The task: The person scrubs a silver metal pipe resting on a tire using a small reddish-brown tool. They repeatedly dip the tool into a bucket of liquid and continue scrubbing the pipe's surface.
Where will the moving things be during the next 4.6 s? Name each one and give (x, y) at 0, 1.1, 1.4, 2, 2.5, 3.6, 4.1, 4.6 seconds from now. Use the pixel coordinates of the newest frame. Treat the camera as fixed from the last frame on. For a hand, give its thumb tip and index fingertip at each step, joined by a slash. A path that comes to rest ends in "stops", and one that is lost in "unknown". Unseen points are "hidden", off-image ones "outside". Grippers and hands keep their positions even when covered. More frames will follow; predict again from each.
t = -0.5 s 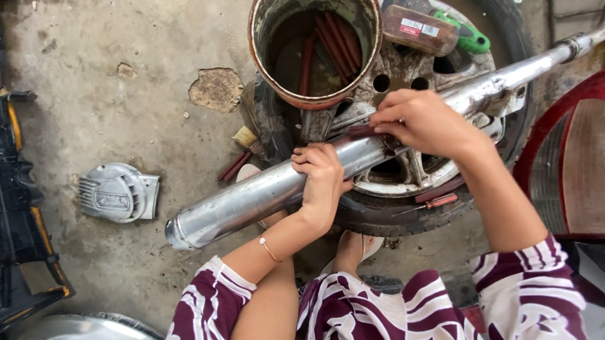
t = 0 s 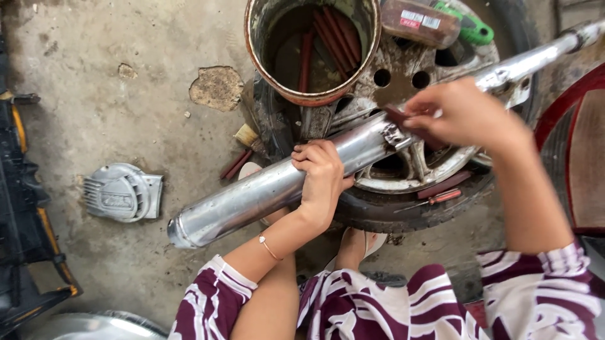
silver metal exhaust pipe: (380, 139) (381, 131) (378, 130) (380, 131) (385, 128) (389, 127) stops
reddish-brown sanding stick: (412, 126) (438, 96) (420, 146) (377, 147) (380, 153) (381, 154) (395, 155) (386, 150)
left hand: (354, 183)/(305, 145) (356, 162)/(338, 122) (353, 165)/(337, 123) (350, 171)/(341, 128) (350, 176)/(341, 133) (352, 174)/(339, 132) (350, 173)/(337, 132) (347, 169)/(335, 126)
right hand: (414, 126)/(407, 122) (447, 97)/(443, 89) (427, 153)/(428, 145) (377, 158)/(380, 148) (384, 163)/(385, 154) (390, 166)/(387, 154) (411, 157)/(397, 156) (394, 158)/(387, 153)

